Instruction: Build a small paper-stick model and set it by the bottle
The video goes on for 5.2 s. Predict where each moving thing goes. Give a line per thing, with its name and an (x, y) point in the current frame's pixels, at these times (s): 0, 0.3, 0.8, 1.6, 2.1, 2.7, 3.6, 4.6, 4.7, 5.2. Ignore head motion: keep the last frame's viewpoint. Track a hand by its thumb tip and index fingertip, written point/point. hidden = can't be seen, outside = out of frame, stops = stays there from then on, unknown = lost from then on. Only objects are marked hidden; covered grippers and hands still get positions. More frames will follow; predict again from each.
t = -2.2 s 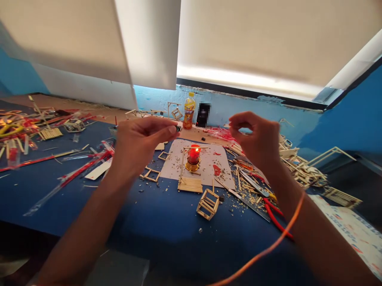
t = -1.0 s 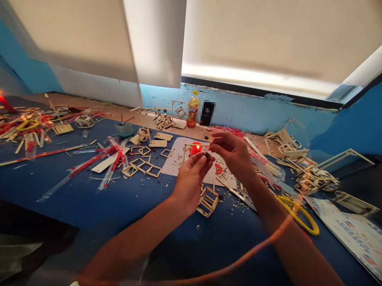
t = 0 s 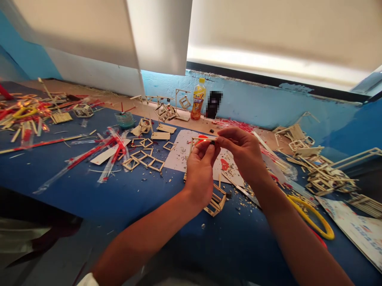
left hand: (213, 144)/(210, 143) (213, 145)/(211, 143) (213, 145)/(210, 142) (207, 145)/(212, 141) (205, 141)/(211, 138) (208, 141)/(212, 136) stops
right hand: (216, 139)/(218, 135) (216, 140)/(218, 136) (217, 140)/(217, 136) (213, 146)/(210, 133) (221, 144)/(224, 130) (219, 132)/(215, 136) (215, 136)/(215, 140) (210, 150)/(216, 129) (210, 150)/(215, 127) (214, 151)/(215, 130)

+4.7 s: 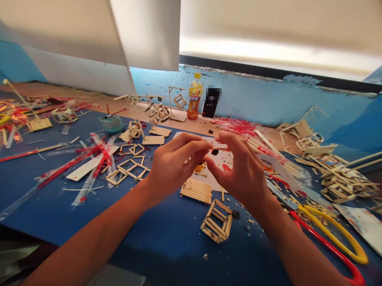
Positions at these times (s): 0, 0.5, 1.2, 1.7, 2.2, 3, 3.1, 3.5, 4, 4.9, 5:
small stick cube frame: (217, 221) (217, 221) (217, 221) (217, 221) (217, 221) (217, 221) (217, 221) (225, 226) (216, 187) (220, 185) (220, 184)
left hand: (207, 150)/(213, 150) (208, 152)/(213, 151) (207, 152)/(213, 152) (207, 151)/(212, 151) (207, 152)/(212, 151) (201, 148)/(209, 146) (199, 146)/(206, 145) (201, 150)/(206, 143) (205, 148)/(212, 142) (203, 150)/(208, 138) (198, 147)/(204, 135)
right hand: (210, 160)/(216, 134) (215, 161)/(217, 139) (215, 157)/(214, 138) (215, 154)/(214, 140) (214, 155)/(220, 132) (221, 246)/(248, 189) (222, 231)/(245, 190) (227, 239)/(242, 199) (209, 193)/(213, 164) (210, 157)/(212, 154) (210, 157)/(213, 154)

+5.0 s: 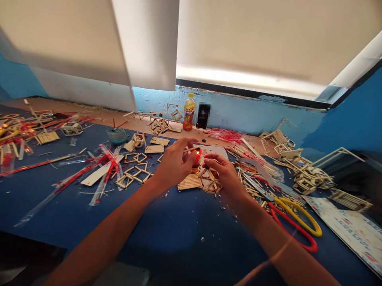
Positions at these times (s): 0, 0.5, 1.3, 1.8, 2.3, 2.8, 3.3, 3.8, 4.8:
small stick cube frame: (212, 180) (210, 182) (207, 179) (209, 179) (208, 180) (212, 187) (230, 218) (228, 217) (229, 215)
left hand: (195, 153)/(199, 144) (196, 153)/(198, 149) (199, 157)/(203, 156) (200, 157)/(203, 157) (200, 158)/(203, 157) (198, 157)/(200, 152) (200, 157)/(198, 143) (159, 187)/(163, 189) (154, 185)/(157, 188)
right hand: (204, 159)/(206, 158) (202, 160)/(205, 160) (204, 158)/(202, 158) (205, 159)/(204, 159) (205, 158)/(204, 159) (207, 162)/(207, 164) (225, 200)/(223, 188) (230, 202)/(228, 189) (247, 202)/(244, 190)

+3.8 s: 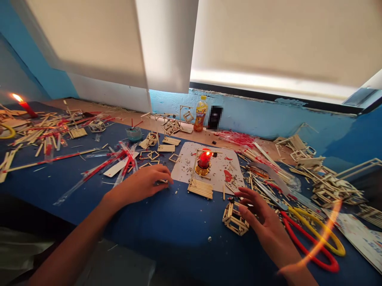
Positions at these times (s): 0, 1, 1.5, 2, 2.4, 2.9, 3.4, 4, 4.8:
left hand: (170, 182)/(173, 185) (166, 180)/(168, 183) (205, 243)/(209, 254) outside outside (236, 225)/(247, 192) (224, 168)/(225, 158) (217, 153)/(218, 154) (217, 153)/(220, 147)
right hand: (239, 203)/(238, 191) (257, 205)/(255, 193) unknown

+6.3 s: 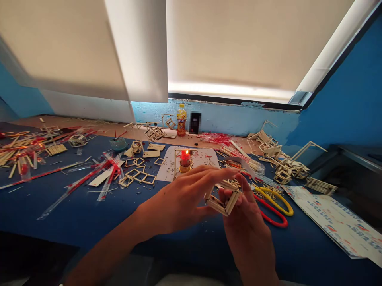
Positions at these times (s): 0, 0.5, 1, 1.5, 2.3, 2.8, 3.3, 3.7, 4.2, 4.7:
small stick cube frame: (223, 196) (219, 188) (232, 200) (209, 174) (212, 178) (212, 180) (212, 182) (212, 183) (211, 186) (218, 194)
left hand: (221, 210)/(236, 174) (204, 200)/(201, 186) (217, 223)/(217, 181) (209, 194)/(197, 166) (200, 179)/(215, 177) (200, 180)/(218, 183) (198, 182)/(213, 181) (198, 183)/(209, 180) (202, 188)/(212, 178) (210, 210)/(210, 174)
right hand: (242, 194)/(241, 177) (244, 197)/(243, 179) (245, 199)/(241, 191) (245, 208)/(247, 189) (241, 202)/(244, 180) (242, 199)/(245, 180) (244, 202)/(244, 182) (242, 205)/(243, 185) (240, 205)/(235, 182) (233, 205)/(235, 184)

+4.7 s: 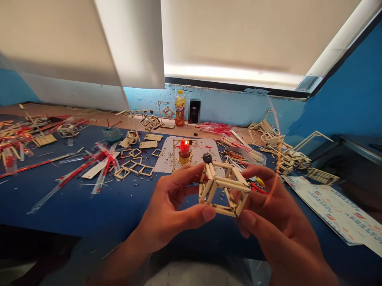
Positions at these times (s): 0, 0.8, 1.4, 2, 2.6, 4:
small stick cube frame: (224, 189) (229, 193) (227, 189) (231, 198) (223, 195) (217, 192)
left hand: (215, 208)/(214, 166) (219, 218)/(216, 165) (220, 214)/(216, 166) (219, 212)/(220, 164) (218, 217)/(210, 166) (211, 206)/(199, 167)
right hand: (241, 202)/(242, 178) (246, 205)/(243, 182) (241, 203)/(236, 186) (244, 205)/(239, 187) (232, 210)/(236, 203) (223, 212)/(248, 197)

